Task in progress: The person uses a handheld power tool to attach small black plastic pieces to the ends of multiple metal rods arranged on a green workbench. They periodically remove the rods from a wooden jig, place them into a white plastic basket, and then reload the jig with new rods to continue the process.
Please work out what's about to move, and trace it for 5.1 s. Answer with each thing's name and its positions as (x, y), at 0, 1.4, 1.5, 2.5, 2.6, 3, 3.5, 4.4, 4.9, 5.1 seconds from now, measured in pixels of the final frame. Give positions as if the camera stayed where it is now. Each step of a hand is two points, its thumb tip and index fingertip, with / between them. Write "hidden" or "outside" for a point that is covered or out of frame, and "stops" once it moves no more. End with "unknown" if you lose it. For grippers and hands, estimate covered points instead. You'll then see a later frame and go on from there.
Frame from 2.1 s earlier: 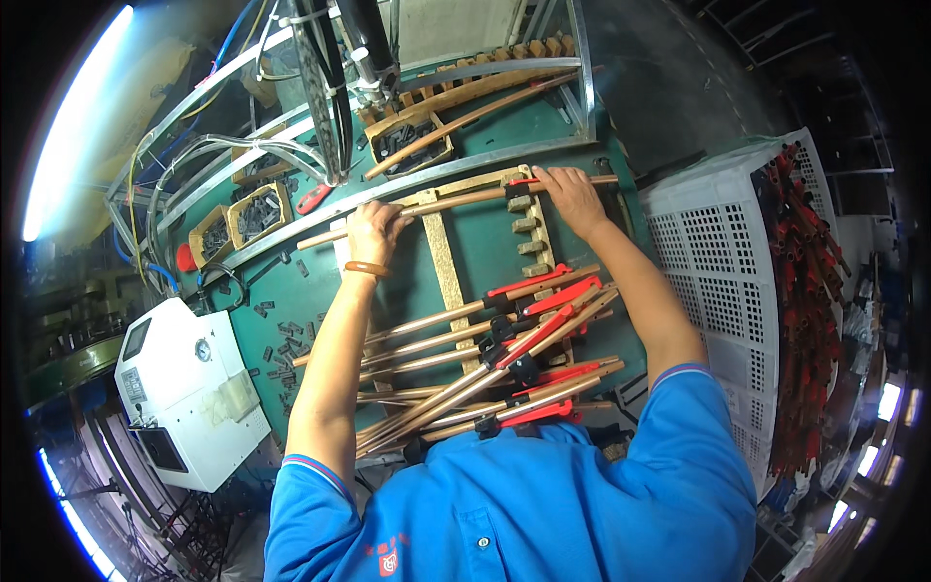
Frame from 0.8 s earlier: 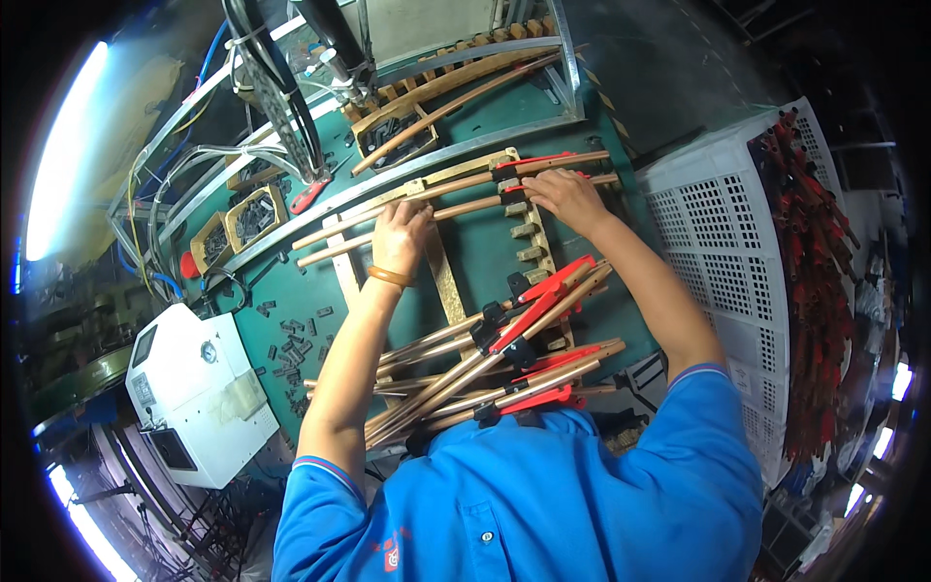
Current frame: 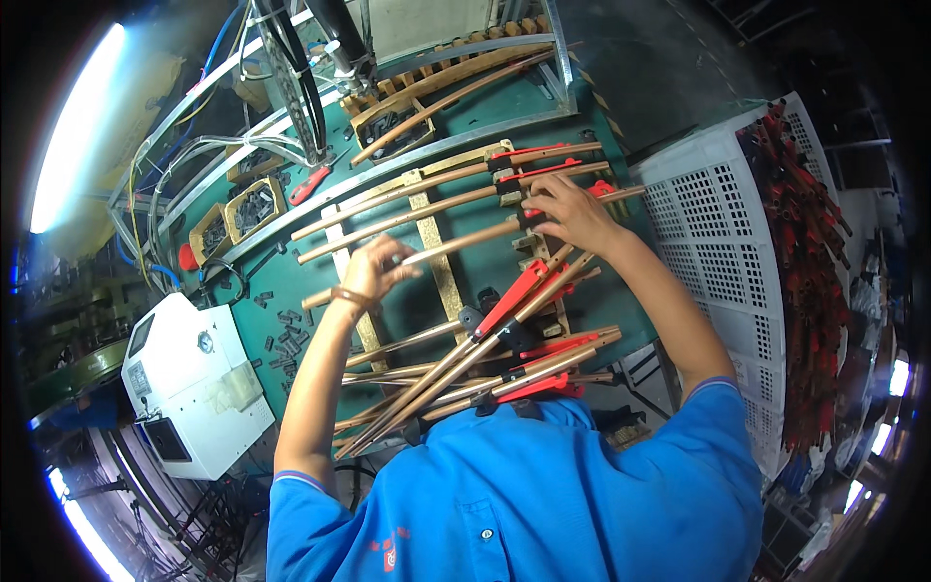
copper rod with red lever: (468, 240) (454, 219) stops
copper rod with red lever: hidden (474, 343) (473, 342) (463, 244) stops
copper rod with red lever: hidden hidden hidden (466, 336) (463, 338) (468, 277) stops
copper rod with red lever: hidden hidden hidden hidden hidden (460, 343) (463, 342) (478, 300) stops
left hand: (417, 270)/(411, 254) (437, 384)/(435, 355) (419, 372)/(423, 349) (442, 381)/(436, 344) (440, 388)/(436, 348) (389, 314)/(388, 299) (418, 328)/(418, 317) (455, 309)/(460, 297) (417, 375)/(410, 360) (409, 391)/(404, 386)
right hand: (541, 228)/(530, 203) (588, 304)/(581, 283) (598, 302)/(590, 279) (547, 322)/(534, 299) (541, 321)/(527, 304) (577, 249)/(570, 233) (540, 300)/(533, 272) (578, 269)/(572, 256) (518, 326)/(510, 320) (522, 332)/(511, 322)

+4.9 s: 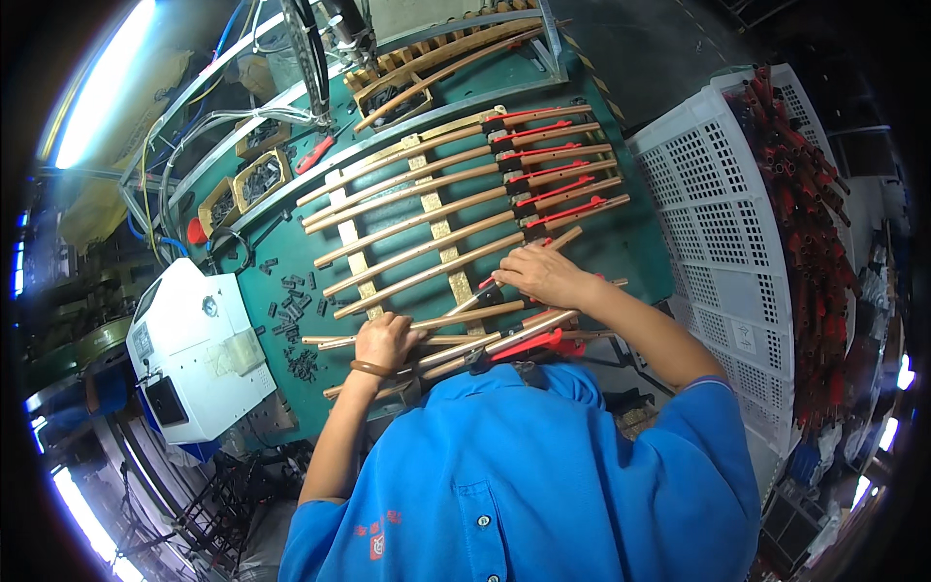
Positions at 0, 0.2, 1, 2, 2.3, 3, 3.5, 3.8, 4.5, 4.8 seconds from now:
copper rod with red lever: (465, 306) (465, 309) (483, 263) stops
copper rod with red lever: (465, 316) (465, 316) (475, 337) (489, 302) (488, 288) stops
copper rod with red lever: hidden hidden hidden hidden hidden (460, 348) (460, 358) (461, 361) (498, 310) (496, 305)
copper rod with red lever: hidden hidden hidden hidden hidden hidden (457, 375) (461, 380) (504, 341) (504, 341)
left hand: (417, 335)/(410, 320) (409, 349)/(403, 343) (441, 363)/(442, 346) (441, 324)/(445, 314) (443, 308)/(446, 297) (426, 356)/(428, 339) (426, 369)/(431, 357) (430, 377)/(436, 368) (455, 335)/(462, 322) (461, 330)/(468, 315)
right hand: (516, 281)/(508, 275) (520, 287)/(508, 276) (568, 252)/(566, 238) (574, 284)/(566, 268) (570, 268)/(569, 252) (557, 351)/(549, 335) (610, 333)/(573, 324) (547, 364)/(536, 354) (564, 297)/(563, 284) (567, 289)/(564, 281)

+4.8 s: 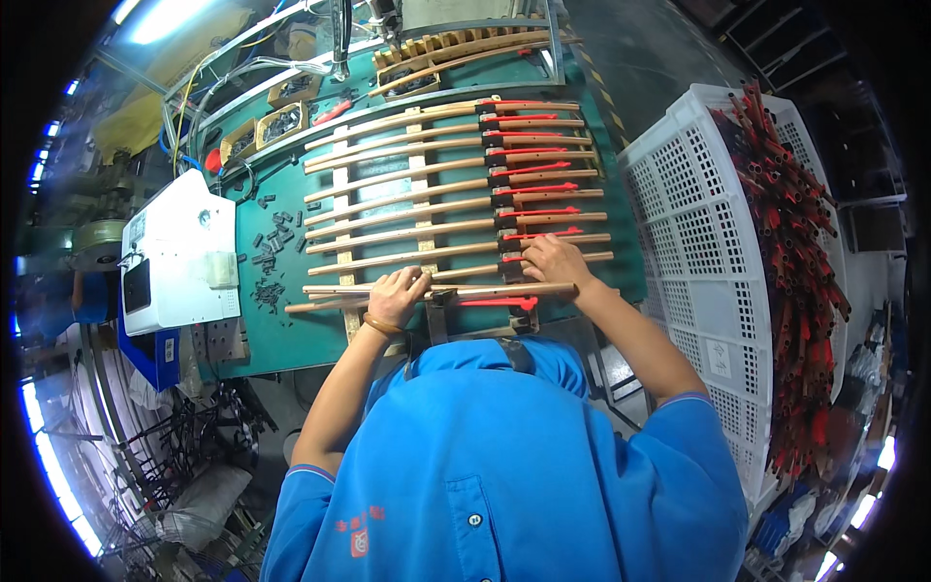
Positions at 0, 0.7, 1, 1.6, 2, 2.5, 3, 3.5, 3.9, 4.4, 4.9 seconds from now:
copper rod with red lever: (458, 290) (469, 316) (466, 306) (450, 302) stops
copper rod with red lever: (436, 297) (436, 297) (436, 297) (437, 325) (430, 316) (467, 315) (458, 322) stops
left hand: (419, 288)/(429, 274) (413, 328)/(427, 308) (410, 318)/(426, 300) (421, 313)/(430, 296) (455, 315)/(462, 294) (451, 322)/(467, 307) (372, 277)/(356, 246) (367, 242)/(342, 210) (367, 146)/(352, 122) (360, 160)/(347, 140) (305, 126)/(289, 122)
right hand: (530, 267)/(528, 259) (534, 320)/(527, 299) (534, 311)/(526, 288) (577, 265)/(572, 253) (537, 356)/(533, 343) (575, 311)/(568, 295) (521, 269)/(533, 233) (528, 247)/(540, 216) (499, 148)/(509, 116) (510, 154)/(515, 125) (515, 157)/(518, 129)

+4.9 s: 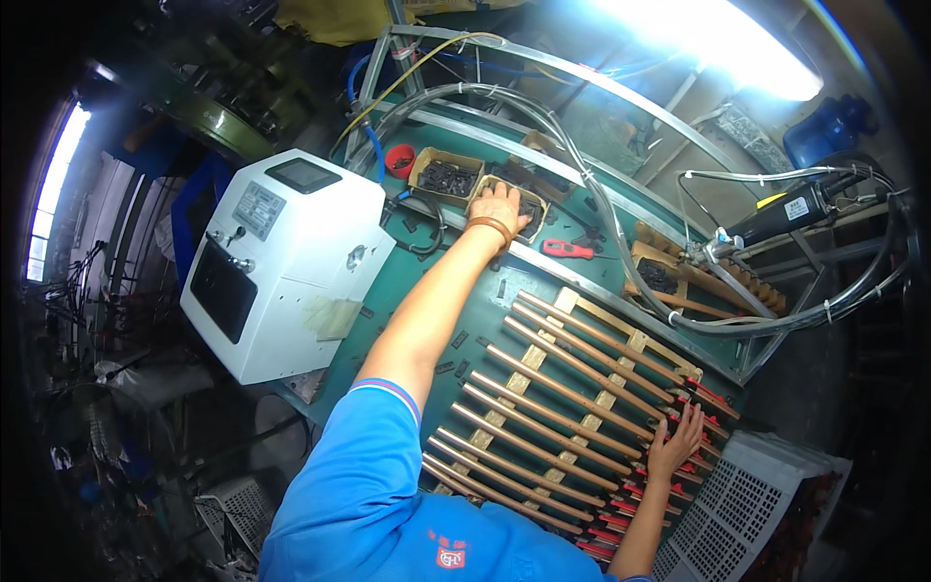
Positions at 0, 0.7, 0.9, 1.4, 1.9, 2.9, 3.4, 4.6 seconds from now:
handful of black plastic pieces: hidden (486, 211) (514, 345) (541, 462) (526, 460) (513, 400) (513, 402) hidden
small black plastic piece: hidden hidden hidden (570, 453) (586, 453) (540, 398) (539, 395) hidden
black electric screwdriver: (783, 215) (783, 215) (783, 215) (783, 215) (783, 215) (786, 210) (794, 308) (766, 327)
left hand: (526, 218)/(511, 193) (481, 186)/(493, 193) (513, 317)/(531, 325) (562, 455)/(568, 455) (548, 433)/(557, 435) (532, 403)/(536, 393) (532, 401)/(535, 388) (607, 341)/(610, 337)
right hand: (667, 421)/(688, 403) (665, 423)/(690, 406) (654, 423)/(672, 405) (571, 452)/(570, 442) (587, 466)/(595, 453) (763, 206)/(791, 186) (763, 285)/(771, 276) (729, 310)/(760, 286)

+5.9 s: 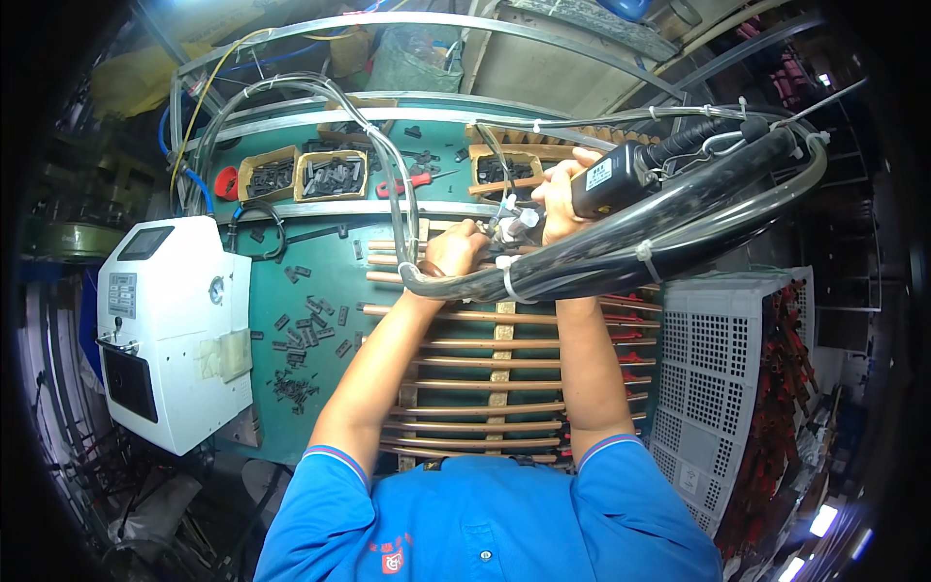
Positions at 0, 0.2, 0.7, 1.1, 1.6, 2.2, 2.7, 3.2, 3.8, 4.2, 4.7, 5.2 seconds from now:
handful of black plastic pieces: hidden hidden hidden hidden hidden (443, 284) (453, 335) (405, 352) hidden hidden hidden (348, 401)
small black plastic piece: (486, 230) hidden hidden hidden hidden (471, 245) hidden hidden hidden hidden hidden hidden
black electric screwdriver: (599, 185) (594, 187) (586, 198) (575, 175) (570, 196) (671, 202) (670, 258) (631, 257) (622, 294) (628, 319) (621, 330) (615, 345)
left hand: (487, 255)/(484, 246) (484, 251)/(483, 244) (483, 255)/(481, 249) (481, 240)/(478, 236) (480, 243)/(477, 238) (454, 251)/(459, 242) (458, 309)/(468, 295) (401, 331)/(406, 329) (299, 408)/(294, 408) (300, 406)/(295, 405) (304, 409)/(303, 405) (362, 395)/(357, 381)
right hand: (538, 189)/(579, 158) (536, 192)/(571, 162) (559, 189)/(565, 176) (538, 173)/(548, 163) (542, 198)/(542, 179) (645, 156)/(663, 129) (632, 215)/(653, 179) (601, 216)/(619, 189) (622, 236)/(631, 209) (621, 261)/(637, 229) (609, 268)/(625, 229) (598, 285)/(611, 240)

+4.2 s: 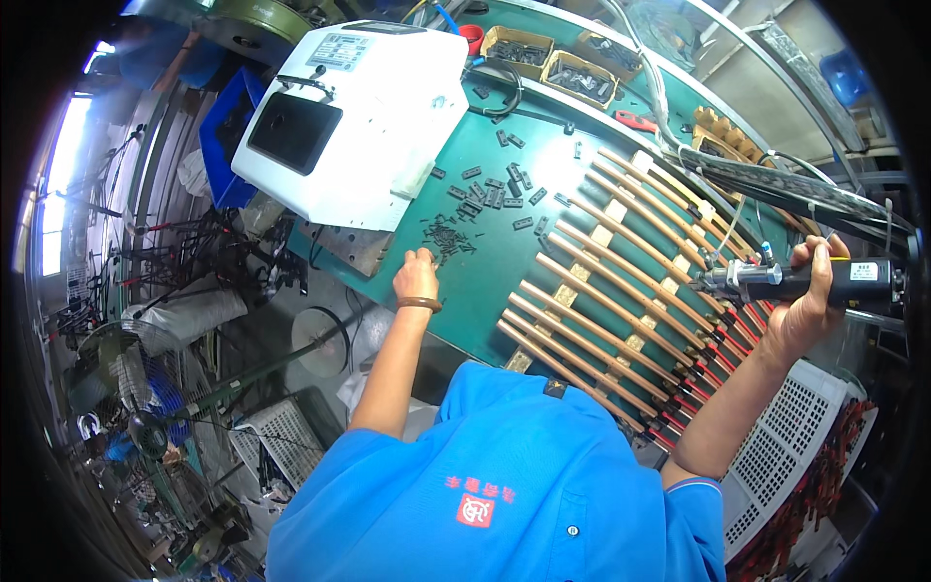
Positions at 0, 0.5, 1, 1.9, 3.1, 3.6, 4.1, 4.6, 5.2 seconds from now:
handful of black plastic pieces: hidden hidden (505, 272) hidden (646, 263) hidden hidden hidden hidden
black electric screwdriver: (822, 281) (818, 281) (818, 281) (817, 301) (838, 271) (843, 252) (822, 236) (820, 237) (805, 240)
left hand: (432, 264)/(427, 260) (435, 267)/(437, 263) (522, 273)/(524, 259) (639, 300)/(646, 295) (663, 260)/(670, 254) (660, 227)/(662, 234) (668, 231)/(675, 221) stops
right hand: (818, 248)/(831, 235) (813, 246)/(826, 229) (809, 249)/(820, 228) (800, 271)/(815, 247) (826, 255)/(841, 241) (821, 226)/(832, 214) (806, 206)/(819, 196) (801, 206)/(816, 197) (786, 206)/(803, 199)

